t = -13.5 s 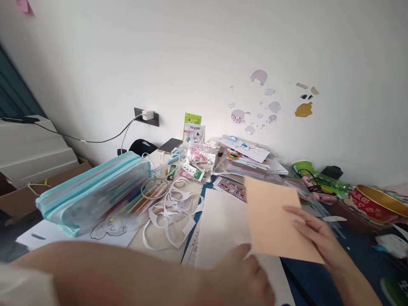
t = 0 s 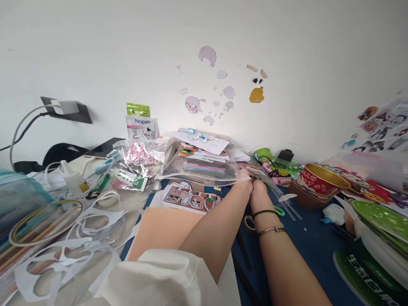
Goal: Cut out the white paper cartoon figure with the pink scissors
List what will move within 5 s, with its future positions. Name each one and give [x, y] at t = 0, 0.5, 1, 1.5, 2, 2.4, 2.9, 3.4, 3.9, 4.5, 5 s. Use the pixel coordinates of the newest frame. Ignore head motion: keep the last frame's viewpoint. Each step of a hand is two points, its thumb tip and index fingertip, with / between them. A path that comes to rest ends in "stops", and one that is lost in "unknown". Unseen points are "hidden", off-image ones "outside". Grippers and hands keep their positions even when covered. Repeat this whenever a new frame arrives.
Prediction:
cream paper with scalloped cutouts: hidden [262, 188] [268, 234] [167, 272] [168, 262] [168, 261] [167, 239] stops

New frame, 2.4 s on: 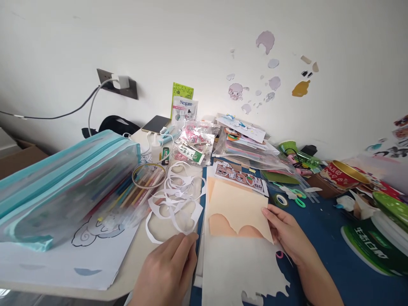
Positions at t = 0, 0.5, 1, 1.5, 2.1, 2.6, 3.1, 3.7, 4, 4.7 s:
cream paper with scalloped cutouts: [238, 209] [234, 197] stops
left hand: [192, 244]/[199, 241] [194, 239]/[202, 240] [295, 203]/[293, 194] [283, 184]/[278, 175] [283, 183]/[275, 174] [284, 184]/[275, 173] [285, 182]/[280, 169] [285, 182]/[279, 167] [285, 183]/[278, 172] [285, 183]/[285, 170]
right hand: [258, 208]/[259, 214] [284, 200]/[274, 200] [276, 173]/[277, 169] [282, 158]/[277, 162] [289, 164]/[283, 160] [276, 165]/[277, 160] [275, 166]/[276, 159] [273, 166]/[272, 158] [284, 172]/[279, 163] [279, 168]/[280, 166]

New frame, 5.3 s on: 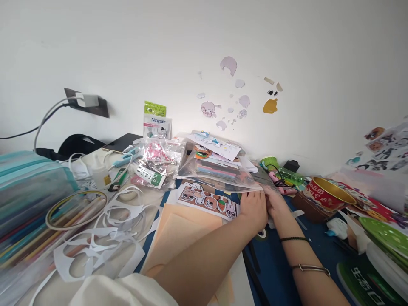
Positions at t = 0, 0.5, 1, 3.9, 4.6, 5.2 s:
tan paper sheet: hidden hidden hidden [206, 253] [192, 284] [178, 245]
left hand: [265, 207]/[260, 186] [267, 207]/[261, 184] [265, 207]/[263, 195] unknown

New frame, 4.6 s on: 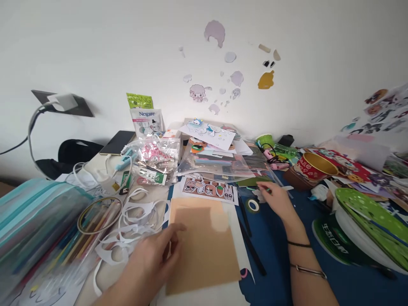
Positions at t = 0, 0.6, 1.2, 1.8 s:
tan paper sheet: [203, 247] [189, 224] stops
left hand: [177, 241]/[186, 236] [261, 195]/[257, 186] [254, 186]/[252, 182] [253, 187]/[251, 181]
right hand: [259, 186]/[256, 184] [254, 183]/[253, 179] [259, 183]/[252, 182] [267, 181]/[265, 168]

